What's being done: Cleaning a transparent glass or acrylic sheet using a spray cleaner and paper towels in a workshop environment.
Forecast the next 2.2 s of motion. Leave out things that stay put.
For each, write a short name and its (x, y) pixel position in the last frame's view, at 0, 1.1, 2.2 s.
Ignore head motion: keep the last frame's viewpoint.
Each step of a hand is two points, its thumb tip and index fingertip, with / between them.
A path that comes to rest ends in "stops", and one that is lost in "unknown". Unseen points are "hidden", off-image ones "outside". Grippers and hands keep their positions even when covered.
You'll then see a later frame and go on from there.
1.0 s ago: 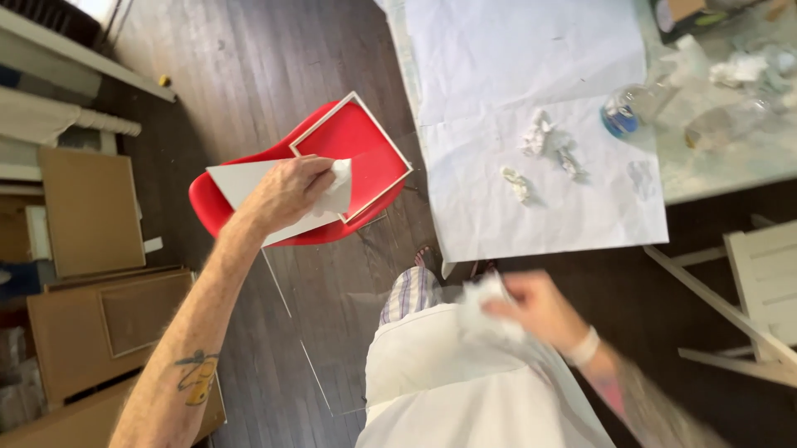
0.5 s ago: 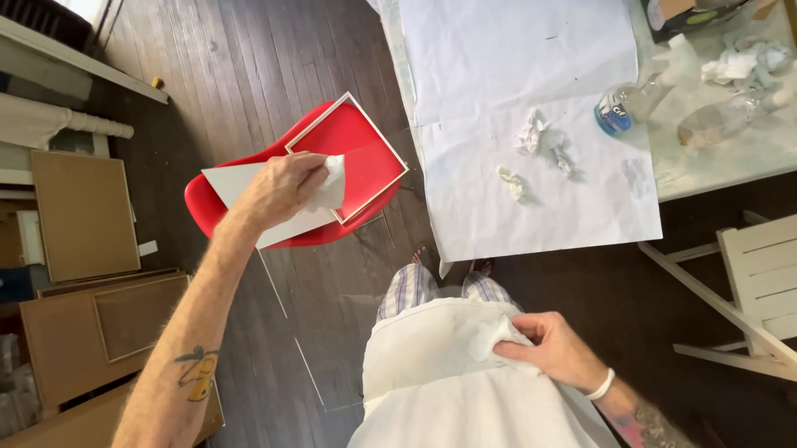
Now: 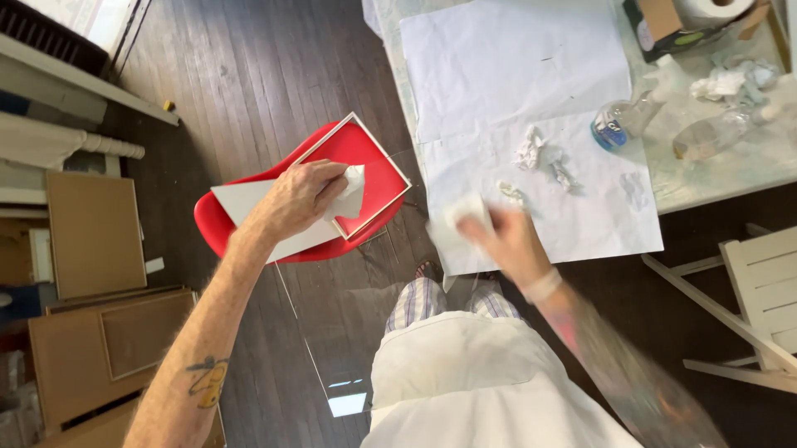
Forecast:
large crumpled white paper towel: (458, 227) (418, 164) (413, 185)
left hand: (344, 184)/(345, 189) (344, 188)/(327, 208) (349, 195)/(352, 197)
right hand: (460, 224)/(469, 234) (408, 154)/(445, 156) (396, 186)/(421, 190)

